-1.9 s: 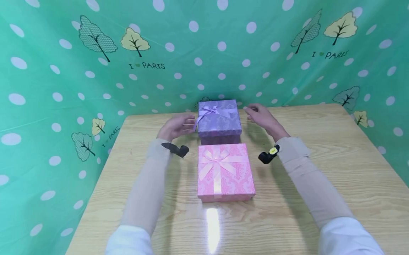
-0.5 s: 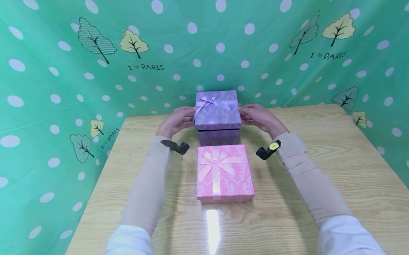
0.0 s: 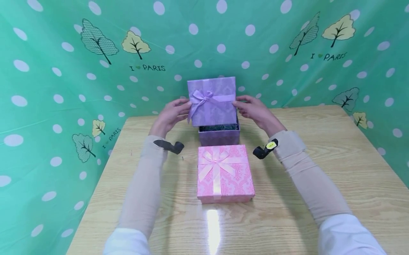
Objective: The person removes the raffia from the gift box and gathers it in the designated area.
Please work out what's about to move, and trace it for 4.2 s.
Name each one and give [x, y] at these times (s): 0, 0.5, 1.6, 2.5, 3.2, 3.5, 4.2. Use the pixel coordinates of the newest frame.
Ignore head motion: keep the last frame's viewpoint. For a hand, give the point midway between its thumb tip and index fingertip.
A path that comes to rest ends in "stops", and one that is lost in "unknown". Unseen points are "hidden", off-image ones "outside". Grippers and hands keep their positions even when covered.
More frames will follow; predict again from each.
purple box lid with bow: [213, 101] [198, 102] [169, 114] [159, 129] [157, 133] stops
left hand: [188, 102] [171, 97] [148, 117] [139, 131] [138, 135] [135, 134] [143, 117]
right hand: [232, 100] [222, 94] [187, 109] [175, 124] [172, 131] [170, 131] [170, 107]

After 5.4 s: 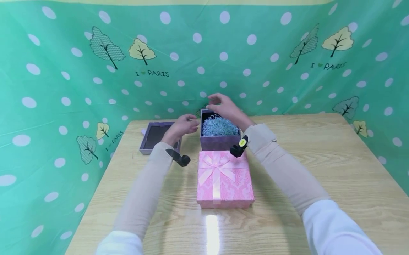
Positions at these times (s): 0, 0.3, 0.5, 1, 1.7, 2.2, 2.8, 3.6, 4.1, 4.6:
bunch of light blue raffia: [220, 127] [220, 127] [220, 127] [214, 127] [212, 127] [214, 127] [218, 120] [226, 109] [243, 103] [265, 99]
right hand: [204, 101] [209, 107] [212, 112] [210, 123] [211, 128] [211, 124] [215, 112] [229, 95] [248, 88] [272, 83]

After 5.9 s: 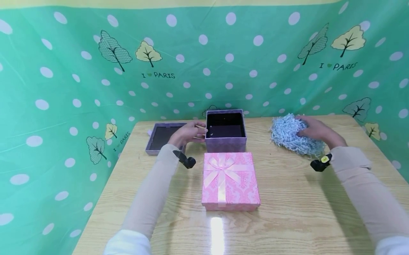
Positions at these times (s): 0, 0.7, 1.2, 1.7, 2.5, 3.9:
left hand: [204, 129] [204, 129] [199, 138] [204, 155] [205, 166] [203, 165]
right hand: [296, 125] [299, 119] [286, 117] [263, 141] [249, 166] [249, 163]

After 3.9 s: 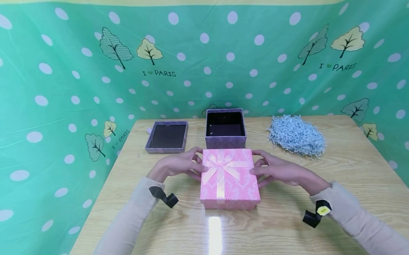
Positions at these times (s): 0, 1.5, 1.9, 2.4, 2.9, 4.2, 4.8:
pink box lid with bow: [229, 176] [228, 120] [222, 119] [212, 127] [193, 136] [158, 157] [152, 173]
left hand: [203, 163] [200, 122] [191, 115] [184, 127] [167, 135] [132, 158] [128, 173]
right hand: [248, 162] [254, 120] [250, 120] [236, 124] [216, 135] [177, 157] [167, 175]

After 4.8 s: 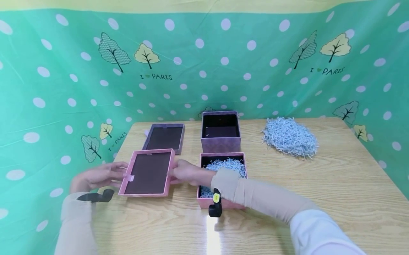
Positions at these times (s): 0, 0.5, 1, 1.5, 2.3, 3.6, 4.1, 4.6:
left hand: [124, 174] [125, 176] [126, 178] [121, 171] [158, 148] [201, 162] stops
right hand: [164, 175] [160, 178] [156, 181] [162, 172] [180, 161] [213, 165] [212, 178] [209, 183]

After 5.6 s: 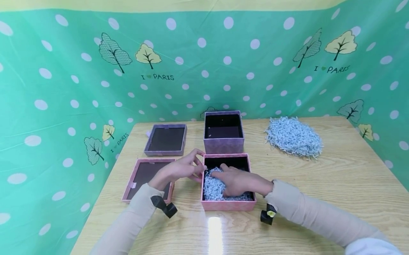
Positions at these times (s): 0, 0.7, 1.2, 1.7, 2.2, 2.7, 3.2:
bunch of light blue raffia: [223, 185] [225, 181] [234, 168] [259, 156] [282, 159] [299, 171] hidden
right hand: [214, 186] [220, 176] [231, 160] [258, 147] [282, 149] [298, 159] unknown

